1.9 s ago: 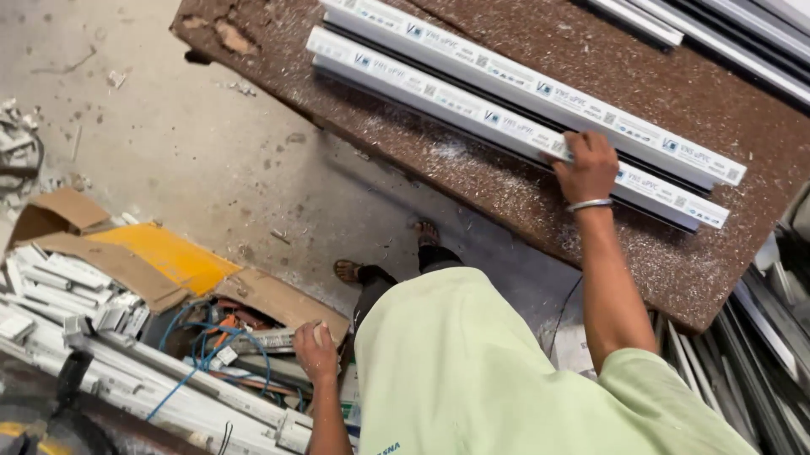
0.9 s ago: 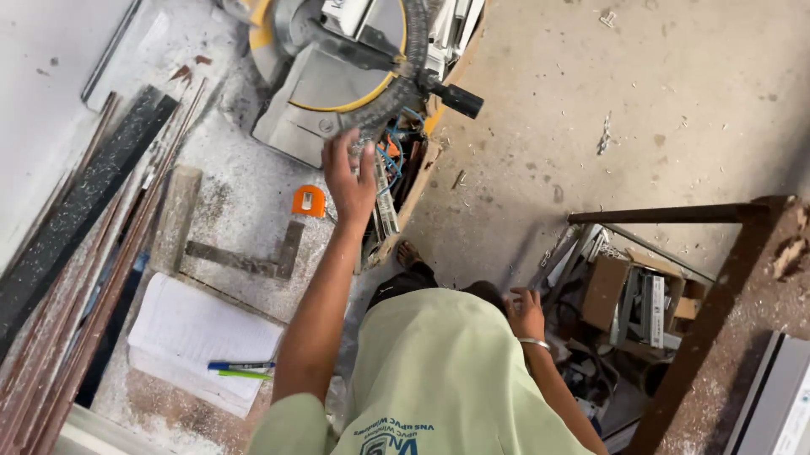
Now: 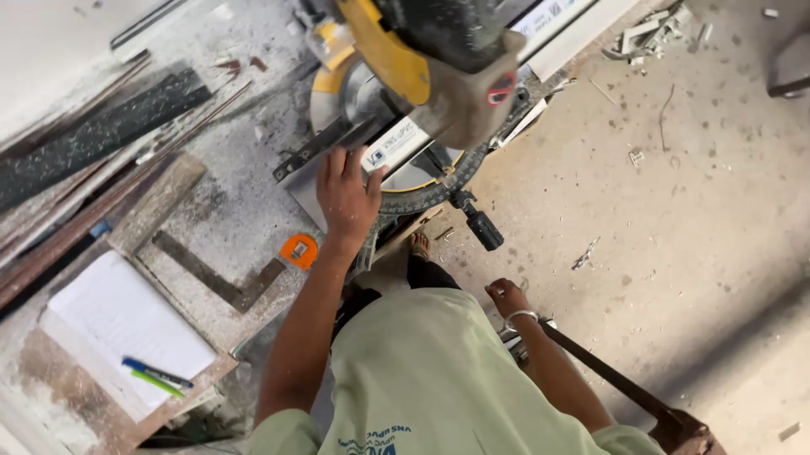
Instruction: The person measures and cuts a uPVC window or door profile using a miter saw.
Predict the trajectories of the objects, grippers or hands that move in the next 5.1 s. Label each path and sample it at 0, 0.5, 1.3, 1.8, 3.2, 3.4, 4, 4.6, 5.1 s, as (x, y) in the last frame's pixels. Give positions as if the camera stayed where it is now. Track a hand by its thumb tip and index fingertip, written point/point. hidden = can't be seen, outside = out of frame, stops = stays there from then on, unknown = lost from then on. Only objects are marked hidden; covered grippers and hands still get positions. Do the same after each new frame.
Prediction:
long white uPVC profile with black edges: (487, 78) (369, 185) (309, 256) (287, 265) stops
orange tape measure: (299, 250) (299, 250) (265, 301) (151, 389) (187, 296) (176, 302) (206, 250) (201, 246) (194, 238)
blue pen: (157, 372) (157, 372) (157, 372) (157, 372) (157, 372) (157, 372) (157, 372) outside outside
left hand: (382, 169)/(362, 152) (206, 364)/(161, 356) (105, 449)/(73, 443) (182, 389)/(175, 378) outside outside (119, 442)/(124, 438) (190, 403)/(181, 407) (198, 407)/(204, 402)
right hand: (486, 287)/(491, 286) (406, 275)/(402, 263) (332, 279)/(332, 245) (289, 341)/(268, 304) (255, 242)/(250, 236) (246, 248)/(240, 238) (277, 215)/(271, 208) (280, 212)/(274, 202) (272, 208)/(273, 197)

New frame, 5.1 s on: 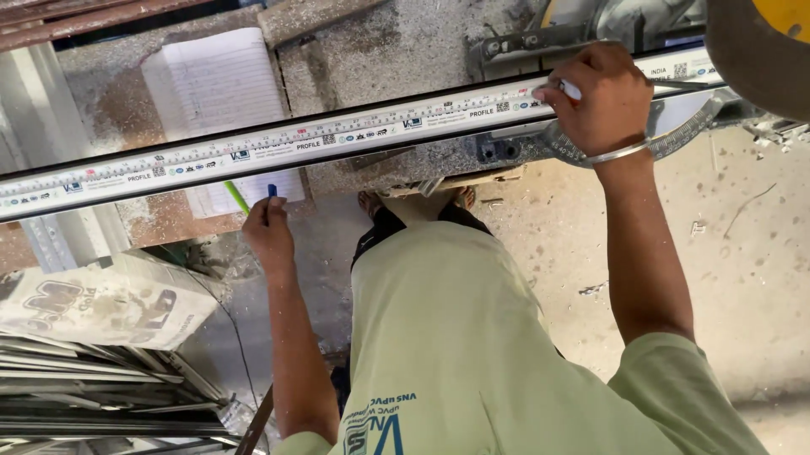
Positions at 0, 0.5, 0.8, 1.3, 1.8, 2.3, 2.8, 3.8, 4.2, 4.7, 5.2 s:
orange tape measure: (570, 90) (578, 90) (581, 89) (583, 89) (582, 88) (582, 87) (583, 88) (585, 89) (540, 177) (436, 199) (448, 147)
blue pen: (271, 197) (263, 178) (278, 200) (385, 167) (406, 128) (406, 126) (409, 126) (374, 123) (221, 201) (353, 249) (375, 194)
left hand: (275, 200)/(280, 199) (285, 167)/(239, 169) (284, 202)/(270, 201) (413, 138)/(418, 124) (444, 108)/(442, 103) (445, 107)/(441, 108) (448, 107)/(442, 107) (414, 102)/(413, 102) (199, 202)/(218, 176) (365, 224)/(371, 216) (368, 165)/(374, 143)
right hand: (543, 96)/(561, 88) (550, 96)/(569, 88) (554, 95)/(571, 88) (555, 93)/(574, 89) (554, 93)/(574, 89) (557, 90)/(575, 87) (557, 91)/(576, 88) (559, 90)/(578, 87) (503, 181)/(525, 163) (411, 198)/(434, 179) (449, 156)/(464, 129)

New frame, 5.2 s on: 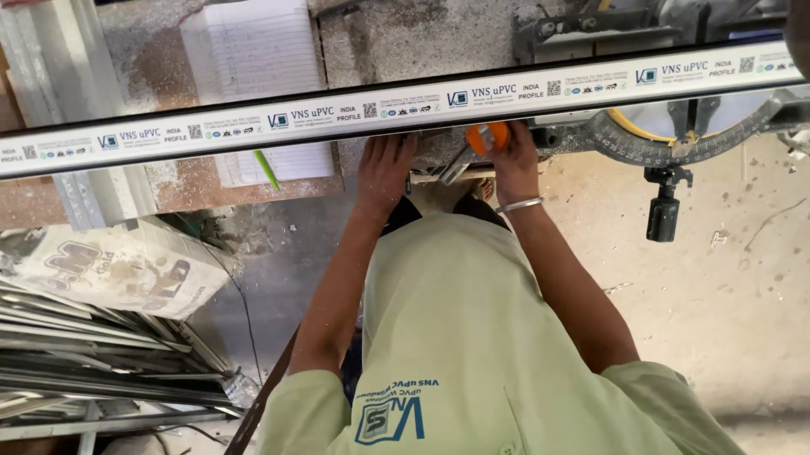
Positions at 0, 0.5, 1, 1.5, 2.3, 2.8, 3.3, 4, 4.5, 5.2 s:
blue pen: (408, 186) (398, 195) (406, 311) (427, 154) (435, 100) (438, 102) (451, 105) (456, 106) (446, 109) (418, 123)
metal try square: (367, 70) (368, 142) (399, 236) (504, 75) (511, 67) (516, 64) (528, 59) (537, 55) (547, 48) (559, 49)
left hand: (404, 156)/(411, 133) (403, 187)/(404, 170) (444, 306)/(419, 282) (447, 139)/(453, 127) (473, 88)/(470, 87) (473, 88)/(469, 89) (481, 86)/(474, 88) (483, 87)/(479, 87) (478, 99)/(473, 105) (449, 100)/(452, 94)
right hand: (487, 147)/(503, 118) (461, 192)/(461, 166) (462, 290)/(434, 247) (519, 127)/(515, 96) (519, 126)/(504, 95) (519, 125)/(502, 96) (525, 121)/(509, 102) (524, 122)/(511, 102) (527, 119)/(514, 98) (528, 134)/(520, 103)

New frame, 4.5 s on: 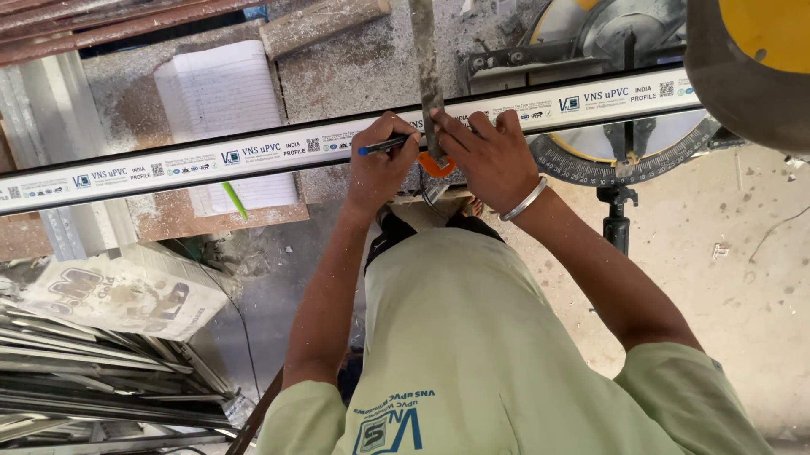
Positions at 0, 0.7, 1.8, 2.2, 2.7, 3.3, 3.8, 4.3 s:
long white uPVC profile with black edges: (373, 136) (373, 136) (373, 136) (373, 136) (373, 136) (348, 123) (327, 106) (348, 132)
blue pen: (385, 144) (356, 159) (341, 319) (347, 224) (314, 247) (183, 166) (166, 138) (188, 180)
metal try square: (430, 96) (432, 96) (304, 308) (294, 174) (268, 130) stops
left hand: (414, 134)/(409, 139) (382, 138)/(387, 131) (355, 308)/(334, 290) (347, 223)/(343, 199) (321, 228)/(308, 215) (209, 158)/(172, 133) (195, 134)/(165, 108) (217, 175)/(189, 150)
right hand: (460, 149)/(445, 132) (465, 163)/(450, 136) (367, 271)/(363, 263) (419, 205)/(423, 192) (385, 215)/(378, 202) (350, 174)/(339, 157) (313, 172)/(300, 155) (309, 207)/(304, 194)

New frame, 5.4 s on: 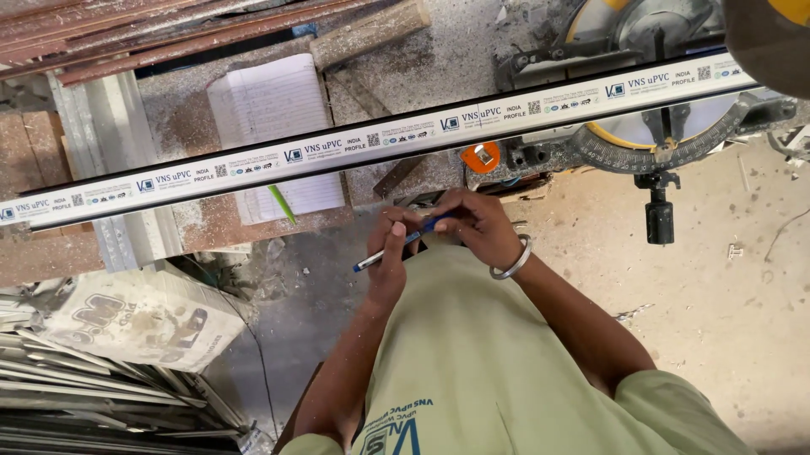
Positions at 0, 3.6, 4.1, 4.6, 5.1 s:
long white uPVC profile with black edges: (392, 138) (487, 138) (479, 136) stops
blue pen: (399, 244) (348, 201) stops
yellow miter saw head with blade guard: (772, 40) (754, 161) (743, 158) (734, 155) (726, 153)
left hand: (400, 223)/(414, 227) (563, 136)/(562, 108) (554, 135)/(554, 107) stops
right hand: (439, 224)/(438, 214) outside unknown

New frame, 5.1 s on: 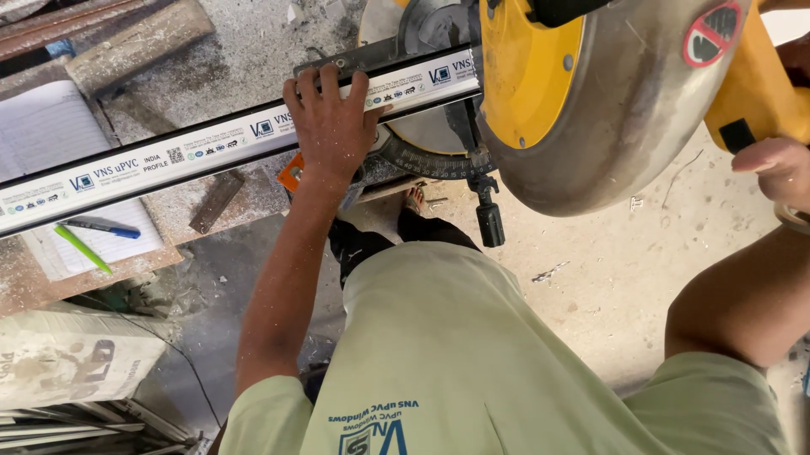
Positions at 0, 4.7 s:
right hand: (743, 164)/(742, 166) (780, 159)/(767, 142)

